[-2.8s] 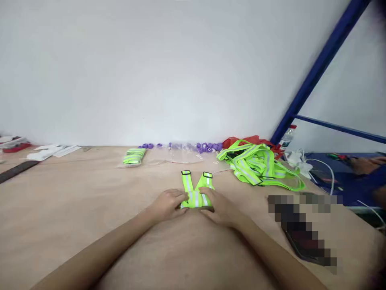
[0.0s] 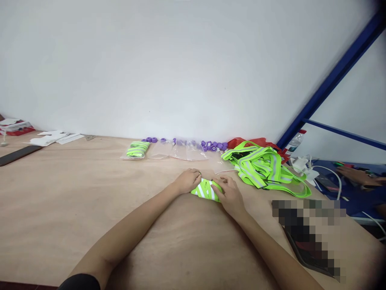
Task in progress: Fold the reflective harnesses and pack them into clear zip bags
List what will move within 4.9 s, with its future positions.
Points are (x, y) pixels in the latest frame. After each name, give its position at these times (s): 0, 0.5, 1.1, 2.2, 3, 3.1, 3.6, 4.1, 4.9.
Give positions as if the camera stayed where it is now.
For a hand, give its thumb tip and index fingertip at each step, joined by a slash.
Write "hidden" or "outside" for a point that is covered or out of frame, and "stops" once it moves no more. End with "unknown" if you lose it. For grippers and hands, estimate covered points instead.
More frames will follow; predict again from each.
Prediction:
neon green reflective harness: (206, 189) (206, 189) (207, 191) (210, 195) (212, 197) (212, 199) (217, 208) (218, 209) (216, 204)
left hand: (202, 175)/(200, 182) (202, 176)/(203, 173) (205, 178)/(201, 177) (202, 201)/(206, 189) (203, 202)/(207, 191) (203, 203)/(207, 193) (209, 210)/(216, 203) (207, 210)/(216, 201) (207, 209)/(210, 199)
right hand: (214, 185)/(212, 179) (213, 184)/(215, 175) (214, 185)/(214, 181) (215, 188)/(216, 177) (226, 190)/(226, 191) (226, 194)/(227, 195) (226, 199)/(232, 204) (221, 195)/(227, 202) (216, 189)/(219, 195)

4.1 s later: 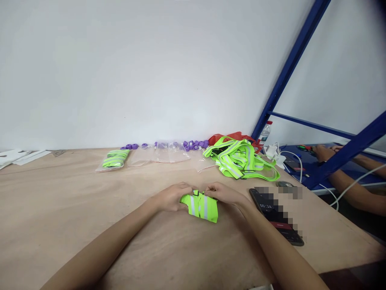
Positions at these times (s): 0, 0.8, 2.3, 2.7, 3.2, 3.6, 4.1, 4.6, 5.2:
neon green reflective harness: (200, 206) (198, 201) (191, 193) (191, 191) (190, 197) (188, 198) (186, 203) (193, 196) (198, 187)
clear zip bag: (141, 157) (141, 157) (141, 157) (140, 158) (141, 144) (160, 148) (175, 180) (174, 183) (167, 185)
left hand: (190, 209)/(198, 198) (191, 208)/(193, 198) (143, 165)/(143, 169) (138, 164)/(141, 162) (137, 151)/(142, 142) (144, 154)/(159, 142) (174, 182)/(183, 174) (167, 194)/(178, 174) (169, 192)/(172, 168)
right hand: (202, 192)/(209, 198) (198, 187)/(201, 192) (192, 200)/(189, 184) (191, 198)/(189, 183) (190, 206)/(185, 187) (191, 207)/(183, 190) (192, 210)/(181, 194) (197, 203)/(188, 188) (201, 195)/(195, 180)

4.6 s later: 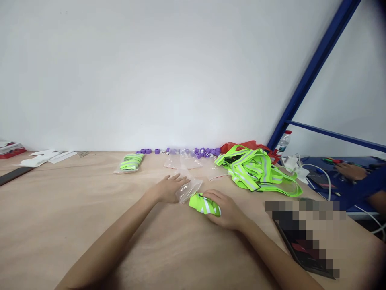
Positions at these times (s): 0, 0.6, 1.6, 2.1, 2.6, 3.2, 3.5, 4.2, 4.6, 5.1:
neon green reflective harness: (205, 205) (210, 197) (214, 200) (215, 200) (218, 196) (221, 192) (216, 197) (204, 205) stops
clear zip bag: (186, 190) (179, 192) (182, 185) (184, 194) (182, 195) (178, 200) (180, 192) (179, 199) (181, 197) (184, 201)
left hand: (178, 200)/(190, 181) (181, 198)/(183, 175) (178, 167)/(175, 172) (196, 208)/(201, 173) (197, 216)/(204, 177) (189, 225)/(201, 187) (190, 211)/(197, 175) (191, 224)/(202, 185) (192, 216)/(201, 184) (200, 222)/(208, 193)
right hand: (209, 213)/(200, 196) (213, 205)/(207, 189) (217, 197)/(207, 187) (218, 195)/(208, 189) unknown

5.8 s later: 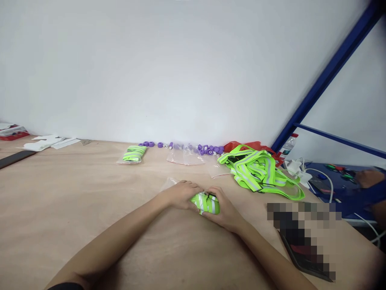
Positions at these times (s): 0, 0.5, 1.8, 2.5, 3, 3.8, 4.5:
neon green reflective harness: (203, 202) (203, 199) (194, 195) (191, 194) (188, 195) (186, 196) (182, 197)
left hand: (201, 211)/(207, 193) (197, 207)/(201, 188) (207, 214)/(209, 190) (207, 214)/(208, 190) (210, 214)/(209, 192) (198, 221)/(207, 192) (204, 218)/(212, 192)
right hand: (204, 211)/(205, 192) (208, 212)/(204, 192) (203, 203)/(207, 194) (205, 201)/(203, 194) (205, 201)/(202, 197) (202, 206)/(202, 203) (204, 213)/(197, 215)

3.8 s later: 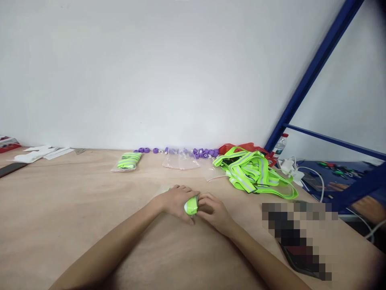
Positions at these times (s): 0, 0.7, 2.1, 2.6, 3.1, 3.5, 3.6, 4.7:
clear zip bag: (179, 201) (177, 202) (180, 204) (181, 201) (184, 201) (183, 202) (183, 203) (180, 209)
left hand: (193, 226)/(202, 196) (199, 223)/(207, 195) (197, 223)/(206, 202) (201, 223)/(207, 191) (195, 222)/(202, 190) (197, 224)/(204, 196) (198, 225)/(205, 197) (190, 200)/(186, 199)
right hand: (197, 211)/(197, 208) (200, 218)/(193, 220) (197, 211)/(196, 217) (200, 209)/(196, 205) (204, 207)/(203, 207) (199, 211)/(202, 214) (199, 212)/(200, 214) (204, 200)/(198, 194)

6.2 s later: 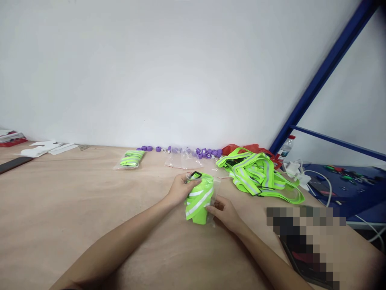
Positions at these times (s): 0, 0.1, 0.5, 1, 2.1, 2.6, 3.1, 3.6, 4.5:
neon green reflective harness: (199, 198) (199, 201) (202, 207) (201, 226) (191, 223) (192, 220) (192, 221) (195, 217) (202, 223)
clear zip bag: (200, 201) (199, 203) (202, 209) (199, 228) (191, 222) (192, 218) (192, 219) (194, 216) (201, 221)
left hand: (205, 180)/(202, 181) (206, 181)/(203, 183) (202, 175)/(205, 184) (205, 184)/(205, 200) (202, 182)/(204, 197) (198, 178)/(198, 193) (198, 178)/(194, 193) (201, 180)/(201, 191) (207, 195)/(209, 192)
right hand: (206, 206)/(202, 200) (206, 208)/(202, 200) (214, 198)/(211, 185) (221, 195)/(208, 197) (212, 201)/(209, 212) (209, 198)/(209, 197) (210, 198)/(211, 206) (212, 196)/(210, 197) (214, 194)/(216, 199)

